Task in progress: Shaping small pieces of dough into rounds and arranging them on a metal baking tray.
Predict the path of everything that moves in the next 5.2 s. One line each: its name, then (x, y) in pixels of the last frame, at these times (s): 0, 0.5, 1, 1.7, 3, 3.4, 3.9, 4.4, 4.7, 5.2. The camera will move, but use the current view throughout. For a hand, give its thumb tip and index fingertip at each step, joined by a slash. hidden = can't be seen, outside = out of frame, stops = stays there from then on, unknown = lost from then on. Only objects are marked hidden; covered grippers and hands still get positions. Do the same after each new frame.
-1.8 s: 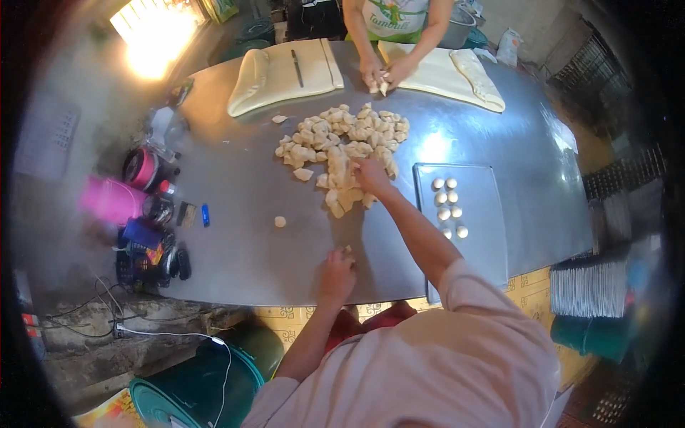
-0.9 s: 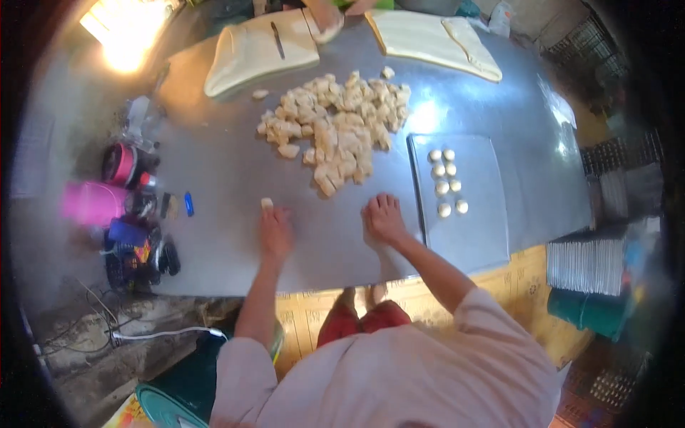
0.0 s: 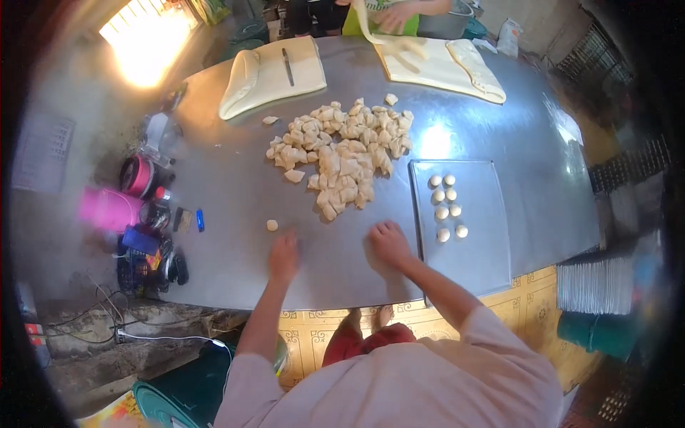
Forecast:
left hand: (305, 257)/(305, 249) (312, 263)/(310, 258) (324, 263)/(320, 249) (438, 246)/(434, 233) (330, 190)/(324, 179) (318, 277)/(318, 275) (288, 257)/(283, 249) (307, 265)/(305, 260) (315, 265)/(314, 259) (322, 261)/(321, 258)
right hand: (369, 253)/(369, 248) (369, 262)/(368, 254) (374, 264)/(375, 259) (450, 242)/(452, 230) (445, 254)/(449, 249) (355, 155)/(355, 146) (384, 241)/(389, 236) (370, 263)/(368, 255) (358, 263)/(358, 256) (359, 260)/(357, 249)

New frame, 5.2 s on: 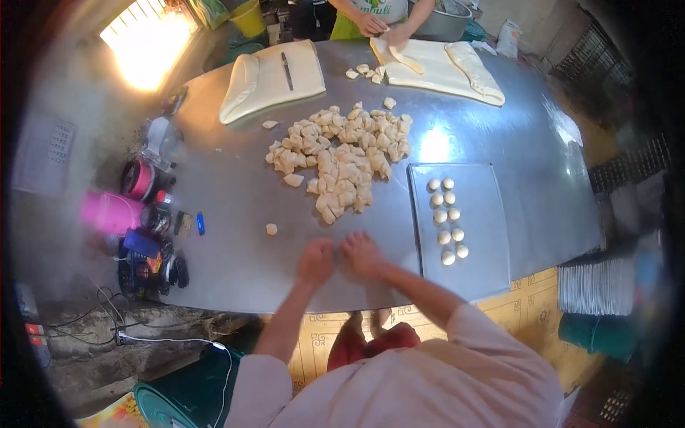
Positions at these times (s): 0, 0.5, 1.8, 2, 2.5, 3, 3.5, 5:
left hand: (321, 265)/(320, 262) (318, 271)/(317, 265) (446, 280)/(444, 268) (443, 265)/(438, 252) (437, 285)/(438, 273) (443, 277)/(440, 264) (366, 146)/(359, 143) (297, 265)/(291, 254)
right hand: (358, 263)/(356, 252) (363, 262)/(361, 255) (454, 274)/(458, 263) (450, 259)/(452, 247) (450, 280)/(448, 270) (454, 276)/(456, 264) (467, 292)/(469, 287) (366, 257)/(370, 251)

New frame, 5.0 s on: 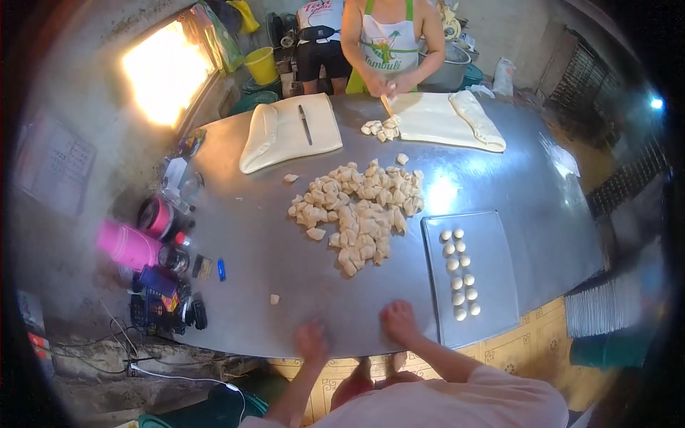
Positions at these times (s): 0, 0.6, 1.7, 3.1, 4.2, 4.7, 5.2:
left hand: (316, 313)/(310, 303) (324, 307)/(321, 302) (328, 322)/(327, 318) (357, 226)/(350, 226) (327, 304)/(322, 296) (333, 305)/(333, 297) (328, 311)/(327, 307)
right hand: (383, 305)/(387, 299) (377, 314)/(375, 307) (380, 324)/(377, 316) (483, 247)/(484, 241) (386, 289)/(387, 281) (379, 304)/(378, 295) (387, 308)/(386, 300)

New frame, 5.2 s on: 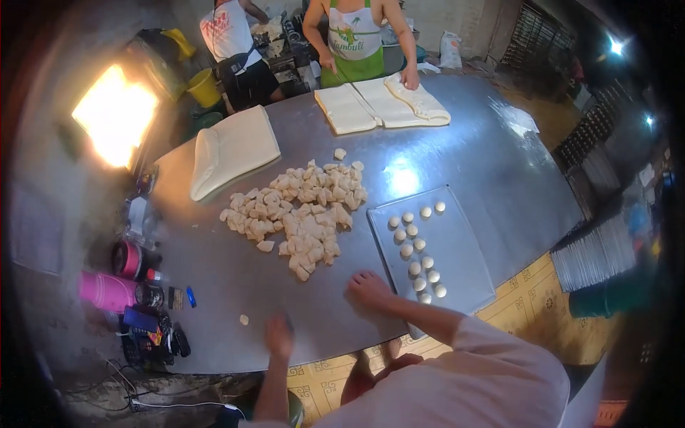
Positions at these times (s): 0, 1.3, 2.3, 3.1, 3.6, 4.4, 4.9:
small dough ball: hidden (389, 266) (433, 228) stops
small dough ball: hidden (437, 270) (443, 224) (444, 218) stops
left hand: (297, 318)/(296, 314) (383, 274)/(378, 261) (427, 234)/(422, 228) (380, 275)/(377, 272) (412, 321)/(412, 316) (423, 340)/(425, 335) (426, 343)/(426, 338)
right hand: (353, 305)/(351, 297) (419, 272)/(418, 260) (437, 230)/(434, 223) (488, 352)/(485, 352) (451, 375)/(451, 371) (442, 394)/(443, 390) (442, 399)/(443, 396)

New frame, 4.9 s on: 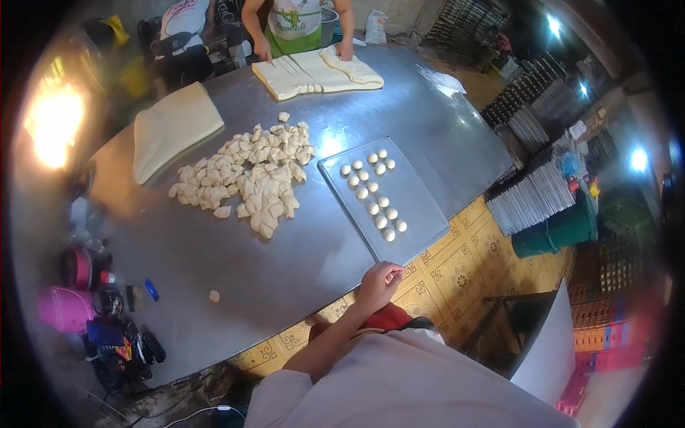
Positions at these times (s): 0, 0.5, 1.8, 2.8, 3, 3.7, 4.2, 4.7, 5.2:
small dough ball: hidden hidden hidden hidden hidden hidden (262, 196) (319, 263) hidden
small dough ball: hidden hidden hidden hidden hidden hidden hidden (289, 174) (325, 235)
left hand: (402, 274)/(401, 270) (393, 278)/(392, 276) (409, 285)/(407, 283) (448, 361)/(434, 358) (449, 362)/(441, 363) (318, 196)/(314, 193) (277, 183)/(271, 185) (309, 254)/(307, 251) (269, 292)/(257, 288)
right hand: (430, 332)/(429, 330) (431, 333)/(431, 330) (465, 342)/(466, 341) (457, 338)/(462, 337) (457, 337)/(462, 335) (452, 352)/(454, 351) (464, 271)/(463, 273) (285, 178)/(291, 170) (324, 229)/(328, 227)

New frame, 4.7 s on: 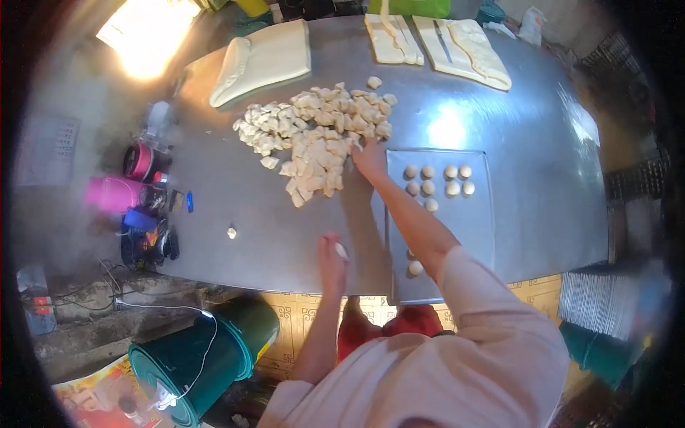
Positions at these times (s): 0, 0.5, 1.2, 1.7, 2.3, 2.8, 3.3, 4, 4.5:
small dough ball: (341, 250) hidden hidden hidden hidden hidden (325, 227) (454, 209) (454, 209)
small dough ball: (358, 147) (362, 226) hidden hidden hidden hidden (366, 237) (467, 206) (469, 205)
left hand: (331, 239)/(332, 235) (282, 251)/(274, 242) (291, 243)/(290, 240) (293, 238)/(290, 234) (290, 250)/(286, 243) (299, 251)/(293, 242) (331, 236)/(327, 226) (381, 181)/(374, 174) (312, 162)/(306, 161)
right hand: (351, 150)/(364, 143) (366, 220)/(372, 218) (330, 236)/(326, 229) (329, 241)/(326, 232) (345, 249)/(343, 240) (327, 255)/(324, 244) (366, 246)/(369, 234) (455, 218)/(457, 206) (466, 218)/(469, 204)

